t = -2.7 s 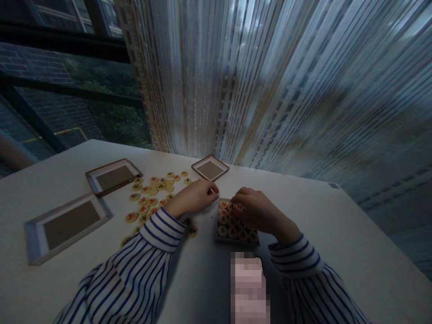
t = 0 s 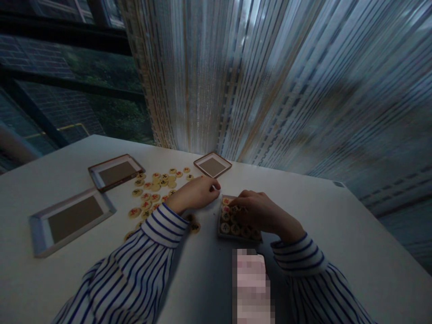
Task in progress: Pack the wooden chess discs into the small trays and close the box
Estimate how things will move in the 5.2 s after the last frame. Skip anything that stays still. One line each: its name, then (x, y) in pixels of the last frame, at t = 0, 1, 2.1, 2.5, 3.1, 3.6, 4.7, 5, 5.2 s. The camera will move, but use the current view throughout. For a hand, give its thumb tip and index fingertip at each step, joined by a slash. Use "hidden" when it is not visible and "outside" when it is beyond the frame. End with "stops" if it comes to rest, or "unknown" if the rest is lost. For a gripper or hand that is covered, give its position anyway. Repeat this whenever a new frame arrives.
wooden chess disc with black character: (191, 219) (191, 219) (191, 219) (191, 219) (191, 219) (191, 219) (192, 216) (192, 207) (194, 210)
left hand: (219, 192)/(220, 191) (219, 192)/(219, 191) (215, 193)/(217, 196) (216, 192)/(216, 196) (198, 204)/(198, 208) (186, 220)/(197, 214) (192, 219)/(195, 213) (191, 214)/(194, 206) (194, 216)/(195, 209)
right hand: (239, 214)/(230, 207) (240, 213)/(232, 209) (241, 207)/(236, 204) (243, 205)/(241, 207) (243, 201)/(243, 206) (238, 205)/(238, 209) (237, 208)/(237, 211) stops

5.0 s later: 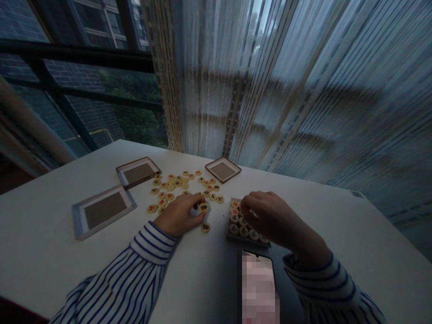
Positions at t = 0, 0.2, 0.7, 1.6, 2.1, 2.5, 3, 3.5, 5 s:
wooden chess disc with black character: (203, 207) (205, 209) (211, 212) (225, 217) (227, 214) (227, 213) (226, 211) (227, 211) (237, 206)
left hand: (202, 213)/(205, 206) (205, 214)/(206, 209) (210, 218)/(212, 210) (227, 225)/(223, 212) (224, 214)/(226, 208) (228, 219)/(226, 209) (225, 212)/(223, 210) (225, 211)/(223, 209) (215, 202)/(215, 204)
right hand: (245, 209)/(245, 213) (244, 210)/(245, 215) (242, 211)/(243, 215) (233, 224)/(227, 218) (236, 219)/(228, 215) (233, 222)/(226, 214) (233, 219)/(228, 213) (231, 218)/(228, 209) (236, 209)/(235, 209)

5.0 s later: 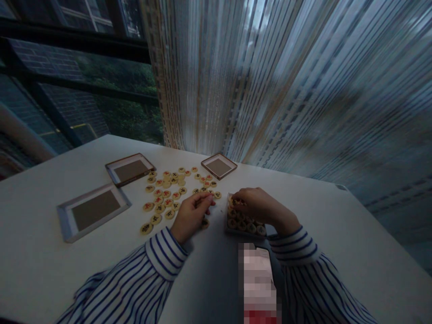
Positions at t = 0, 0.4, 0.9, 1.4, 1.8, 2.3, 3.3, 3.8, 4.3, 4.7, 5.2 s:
wooden chess disc with black character: (204, 224) (204, 224) (204, 224) (204, 224) (204, 224) (204, 224) (204, 224) (204, 224) (204, 224) (205, 221) (209, 215)
left hand: (215, 198)/(215, 200) (214, 197)/(215, 200) (215, 197)/(215, 201) (215, 196)/(215, 201) (216, 196)/(215, 201) (215, 196)/(215, 201) (211, 196)/(212, 199) (211, 196)/(211, 198) (210, 214)/(209, 207) (206, 230)/(210, 216) (210, 220)/(212, 212)

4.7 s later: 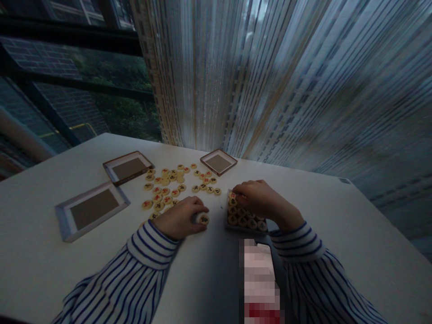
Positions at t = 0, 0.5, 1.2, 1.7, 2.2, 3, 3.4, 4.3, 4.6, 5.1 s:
wooden chess disc with black character: (204, 219) (208, 212) (214, 206) (216, 204) (217, 201) (219, 199) (218, 198) (220, 196) (232, 187) (233, 193)
left hand: (205, 227)/(210, 213) (209, 217)/(211, 209) (219, 212)/(215, 200) (218, 213)/(217, 197) (216, 208)/(217, 197) (216, 199)/(215, 197) (216, 199)/(216, 195) (216, 196)/(215, 195) (215, 196)/(215, 195) (216, 200)/(215, 198)
right hand: (237, 195)/(233, 195) (234, 194)/(231, 195) (224, 207)/(218, 208) (223, 206)/(219, 206) (221, 208)/(216, 201) (223, 205)/(216, 197) (223, 204)/(216, 195) (222, 201)/(218, 194) (234, 192)/(231, 185) (236, 194)/(236, 189)

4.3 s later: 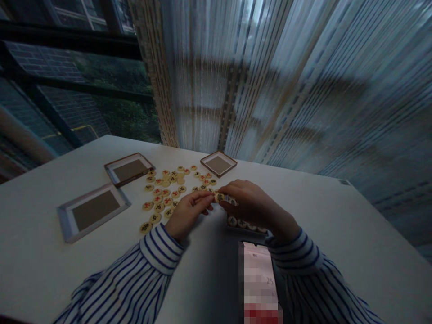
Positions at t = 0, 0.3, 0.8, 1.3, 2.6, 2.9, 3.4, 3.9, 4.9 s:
wooden chess disc with black character: (219, 197) (232, 188) (233, 194) stops
left hand: (215, 197)/(215, 196) (215, 197)/(215, 197) (216, 201)/(215, 200) (216, 204)/(216, 202) (217, 208)/(218, 207) stops
right hand: (222, 202)/(218, 195) (233, 193)/(231, 186) (236, 195)/(236, 190) (236, 195)/(235, 192) stops

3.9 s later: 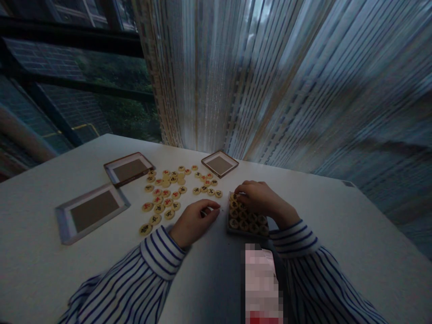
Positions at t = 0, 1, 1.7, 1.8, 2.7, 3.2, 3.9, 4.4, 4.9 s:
left hand: (219, 210)/(219, 209) (219, 211)/(220, 210) (224, 226)/(223, 210) (226, 230)/(225, 211) (227, 230)/(230, 216) (228, 229)/(229, 214) (224, 232)/(224, 220) (224, 234)/(224, 223) (222, 235)/(226, 226)
right hand: (240, 197)/(236, 195) (238, 197)/(234, 194) (240, 194)/(239, 189) (244, 193)/(242, 189) (271, 216)/(261, 208) (270, 218)/(262, 208) (274, 218)/(266, 208) stops

